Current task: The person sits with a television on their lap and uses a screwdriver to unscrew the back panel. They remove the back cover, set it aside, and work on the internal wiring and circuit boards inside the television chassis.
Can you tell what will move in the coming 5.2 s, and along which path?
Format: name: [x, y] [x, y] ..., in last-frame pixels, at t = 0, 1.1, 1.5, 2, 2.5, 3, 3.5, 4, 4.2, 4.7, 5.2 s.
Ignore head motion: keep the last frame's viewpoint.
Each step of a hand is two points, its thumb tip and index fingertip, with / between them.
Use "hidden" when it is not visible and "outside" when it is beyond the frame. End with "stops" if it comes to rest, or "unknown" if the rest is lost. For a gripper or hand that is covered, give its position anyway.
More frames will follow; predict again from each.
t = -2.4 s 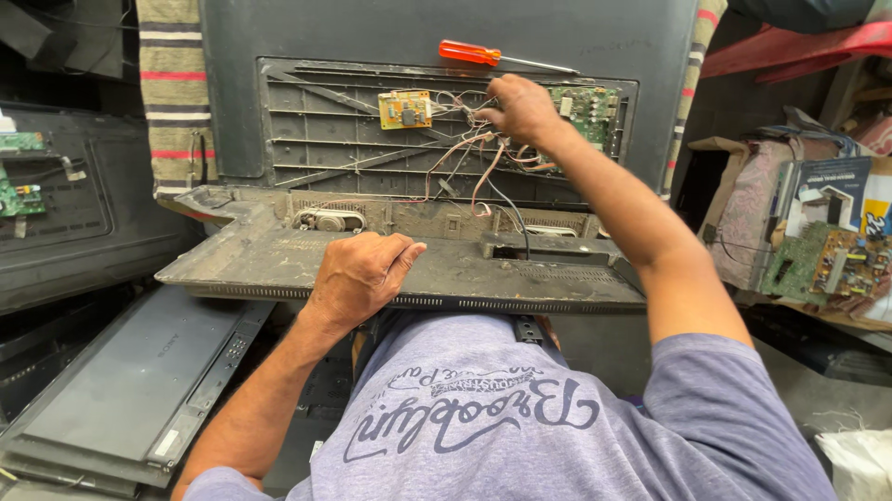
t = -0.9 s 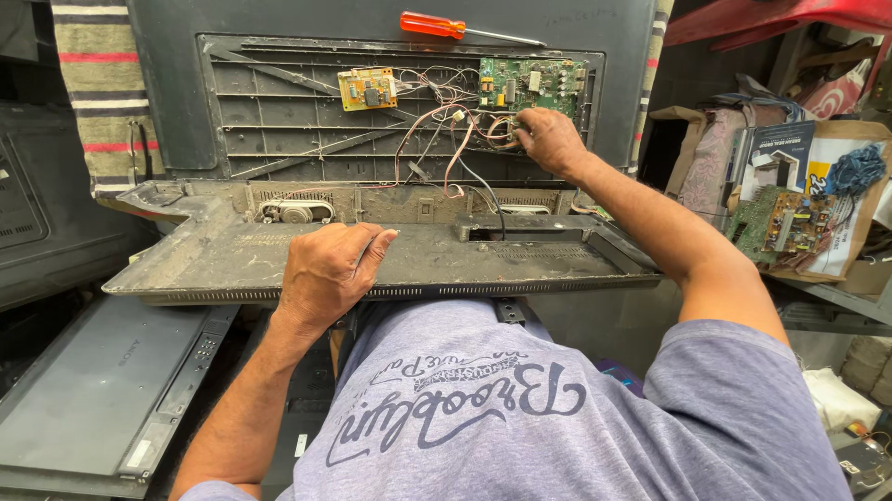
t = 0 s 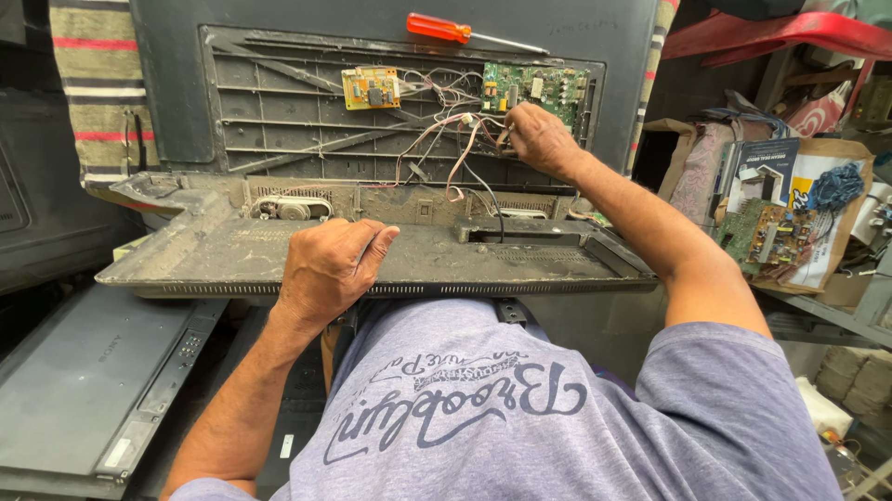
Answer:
left hand: [396, 234]/[382, 237] [397, 235]/[383, 238] [394, 234]/[383, 235] [352, 239]/[356, 241] [316, 249]/[336, 255] [325, 245]/[340, 251] [331, 243]/[343, 252] [331, 245]/[344, 254] [330, 245]/[343, 254] [394, 266]/[367, 275] [397, 327]/[358, 306]
right hand: [517, 127]/[514, 125] [522, 147]/[520, 148] [523, 133]/[525, 125] [513, 134]/[517, 121] [520, 119]/[516, 119] [515, 139]/[518, 141] [524, 134]/[524, 142] [518, 131]/[521, 123] [512, 128]/[517, 121] [516, 119]/[516, 122] [512, 118]/[513, 117]

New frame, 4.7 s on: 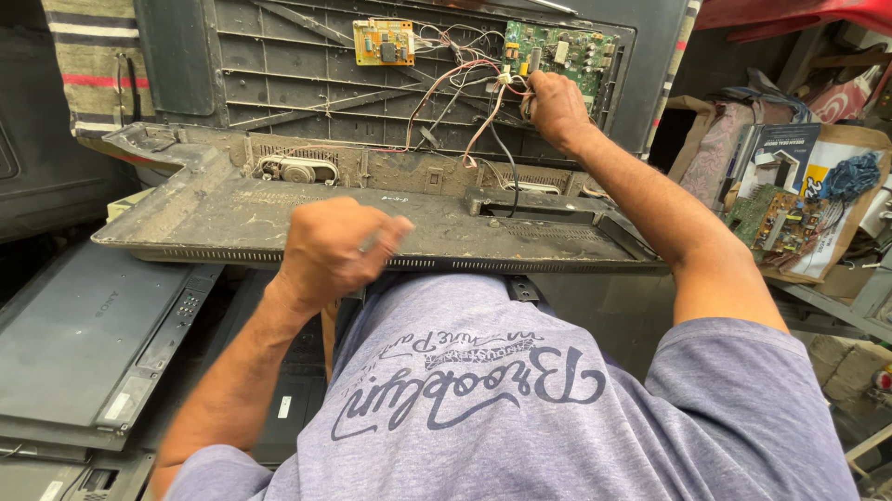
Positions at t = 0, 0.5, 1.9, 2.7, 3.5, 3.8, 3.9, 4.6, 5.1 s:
dusty TV back cover: [399, 213] [396, 229] [384, 281] [389, 270] [388, 261] stops
bundle of multicolored wires: [511, 93] [510, 99] [504, 139] [515, 119] [536, 114] stops
black cable: [511, 167] [511, 167] [512, 238] [519, 202] [532, 183] [529, 187] [529, 187] [534, 238] [534, 238]
left hand: [402, 235]/[373, 243] [402, 298]/[362, 275] [404, 359]/[361, 340] [412, 342]/[371, 323] [415, 335]/[374, 316] stops
right hand: [532, 87]/[532, 90] [528, 85]/[529, 84] [487, 185]/[484, 175] [507, 121]/[516, 135] [566, 85]/[561, 96] [568, 89]/[563, 99] [569, 91]/[561, 101] [568, 95]/[559, 107] [566, 95]/[559, 110]

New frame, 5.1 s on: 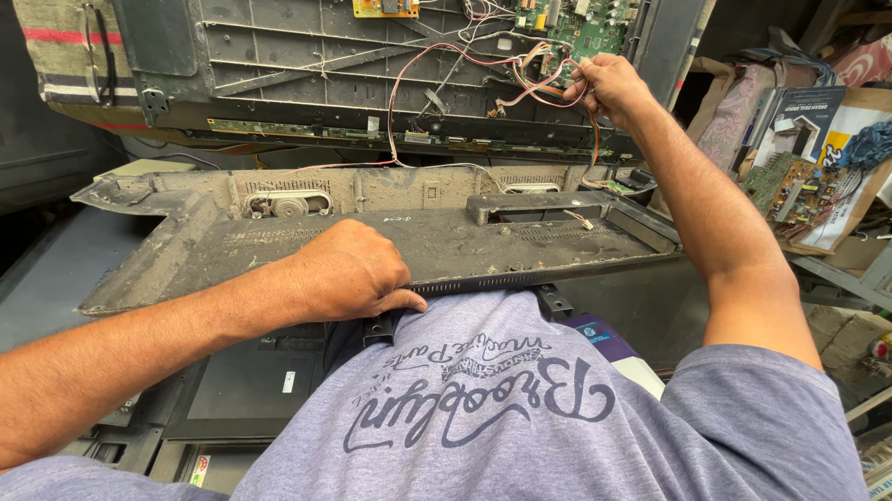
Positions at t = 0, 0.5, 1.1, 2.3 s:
right hand: [580, 55]/[572, 72] [582, 59]/[572, 73] [588, 44]/[594, 53] [555, 55]/[565, 45]

